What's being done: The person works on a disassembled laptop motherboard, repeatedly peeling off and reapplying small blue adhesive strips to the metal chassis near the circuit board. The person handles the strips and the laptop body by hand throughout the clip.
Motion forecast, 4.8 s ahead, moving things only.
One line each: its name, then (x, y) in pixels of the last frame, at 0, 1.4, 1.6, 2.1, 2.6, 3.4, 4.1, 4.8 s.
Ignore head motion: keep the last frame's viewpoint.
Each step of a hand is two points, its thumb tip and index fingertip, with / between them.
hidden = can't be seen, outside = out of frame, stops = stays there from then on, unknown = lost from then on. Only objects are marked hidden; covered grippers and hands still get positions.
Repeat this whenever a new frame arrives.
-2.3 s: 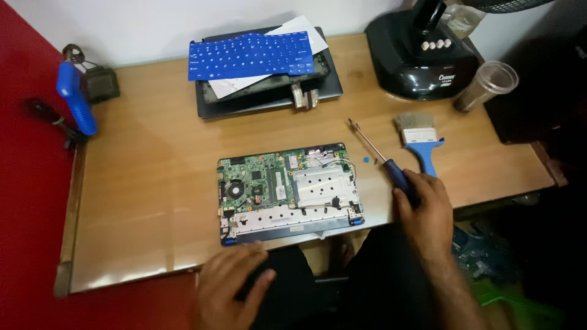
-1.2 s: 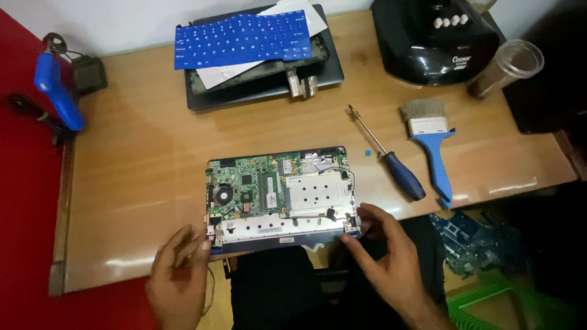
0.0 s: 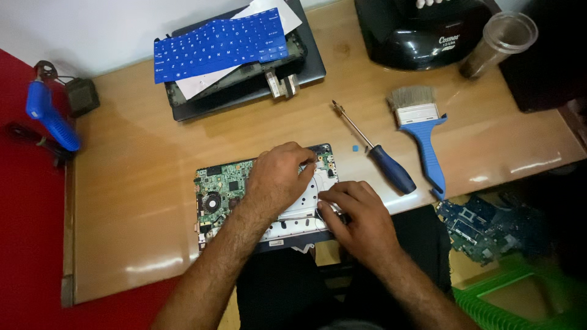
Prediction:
small blue adhesive strip: (355, 148) (355, 148) (355, 148) (355, 148) (355, 148) hidden hidden (343, 195)
left hand: (312, 162)/(315, 158) (314, 168)/(317, 163) (315, 169)/(316, 163) (314, 170)/(318, 164) (313, 176)/(317, 164) stops
right hand: (321, 203)/(318, 195) (305, 227)/(296, 210) (304, 228)/(298, 212) (305, 228)/(298, 212) (354, 174)/(353, 160) (358, 145)/(362, 119) (370, 226)/(359, 215) (346, 197)/(348, 187)

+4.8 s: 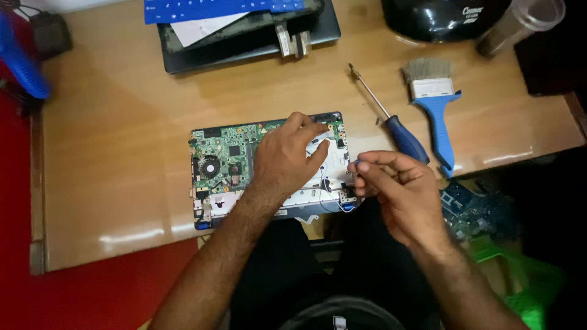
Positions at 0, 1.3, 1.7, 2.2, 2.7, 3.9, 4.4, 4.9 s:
small blue adhesive strip: (356, 164) (351, 161) (351, 155) (331, 155) (325, 158) hidden hidden (343, 130)
right hand: (359, 167)/(361, 157) (351, 170)/(358, 156) (354, 162)/(354, 151) (346, 161)/(350, 153) (331, 165)/(330, 153) (356, 192)/(341, 172) (357, 180)/(347, 168) (351, 136)/(346, 124)

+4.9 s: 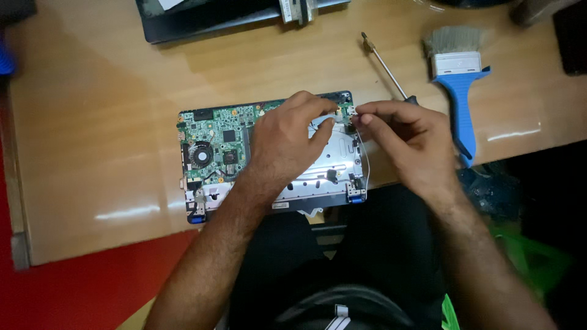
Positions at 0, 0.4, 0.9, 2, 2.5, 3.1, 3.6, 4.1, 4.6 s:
small blue adhesive strip: (356, 114) (352, 112) (348, 111) (362, 113) (347, 112) (338, 114) stops
right hand: (364, 121)/(358, 106) (356, 121)/(359, 97) (352, 116)/(356, 102) (367, 116)/(368, 111) (349, 116)/(352, 107) (340, 120)/(341, 107) (341, 121)/(338, 108) (340, 121)/(341, 95) (341, 118)/(346, 90)

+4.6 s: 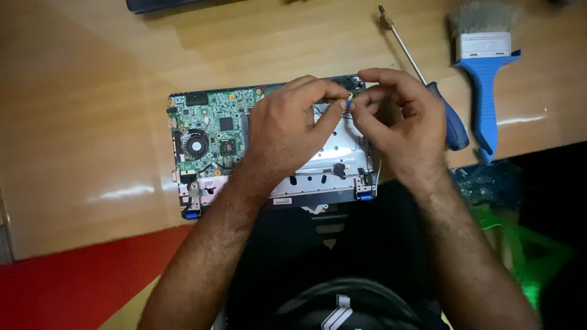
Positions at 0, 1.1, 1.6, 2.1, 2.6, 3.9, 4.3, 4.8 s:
opened laptop with exposed motherboard: (272, 147) (272, 148) (272, 147) (276, 148) (280, 151) (287, 154) (280, 153) (278, 152)
left hand: (341, 103)/(344, 96) (334, 101)/(338, 104) (333, 100)/(337, 107) (342, 103)/(334, 118) (337, 101)/(329, 116) (345, 104)/(340, 118) (336, 98)/(336, 111) (327, 95)/(332, 111)
right hand: (352, 106)/(360, 74) (416, 120)/(415, 114) (355, 184)/(351, 159) (356, 150)/(364, 117) (332, 177)/(340, 146) (334, 185)/(337, 154) (334, 181)/(331, 154) (338, 183)/(328, 159)

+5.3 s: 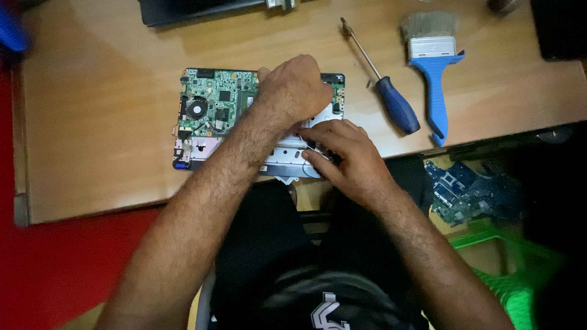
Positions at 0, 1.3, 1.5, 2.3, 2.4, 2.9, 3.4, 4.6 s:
left hand: (319, 86)/(313, 85) (317, 86)/(317, 96) (315, 89)/(313, 108) (318, 84)/(311, 83) (317, 83)/(311, 85) (317, 85)/(313, 87) (314, 85)/(312, 86) (314, 94)/(318, 83)
right hand: (303, 155)/(296, 132) (303, 156)/(304, 134) (313, 147)/(312, 127) (306, 132)/(307, 123) (301, 142)/(298, 127) (279, 170)/(280, 151) (333, 88)/(323, 71) (330, 77)/(329, 61)

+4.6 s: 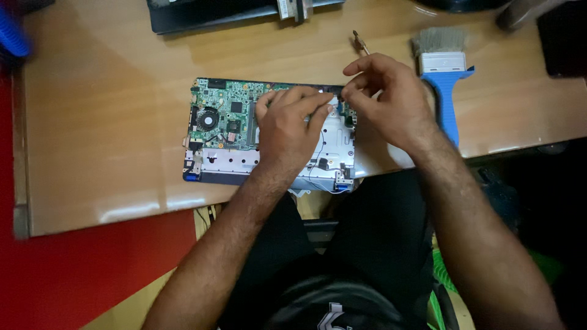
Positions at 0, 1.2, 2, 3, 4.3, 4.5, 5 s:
left hand: (329, 106)/(332, 95) (331, 110)/(333, 104) (335, 111)/(337, 104) (335, 116)/(335, 112) (342, 117)/(339, 110) (338, 116)/(339, 103) (339, 113)/(336, 97)
right hand: (345, 90)/(344, 75) (358, 101)/(356, 78) (358, 101)/(357, 77) (353, 105)/(341, 95) (360, 113)/(345, 100) (361, 116)/(344, 99) (353, 123)/(336, 106)

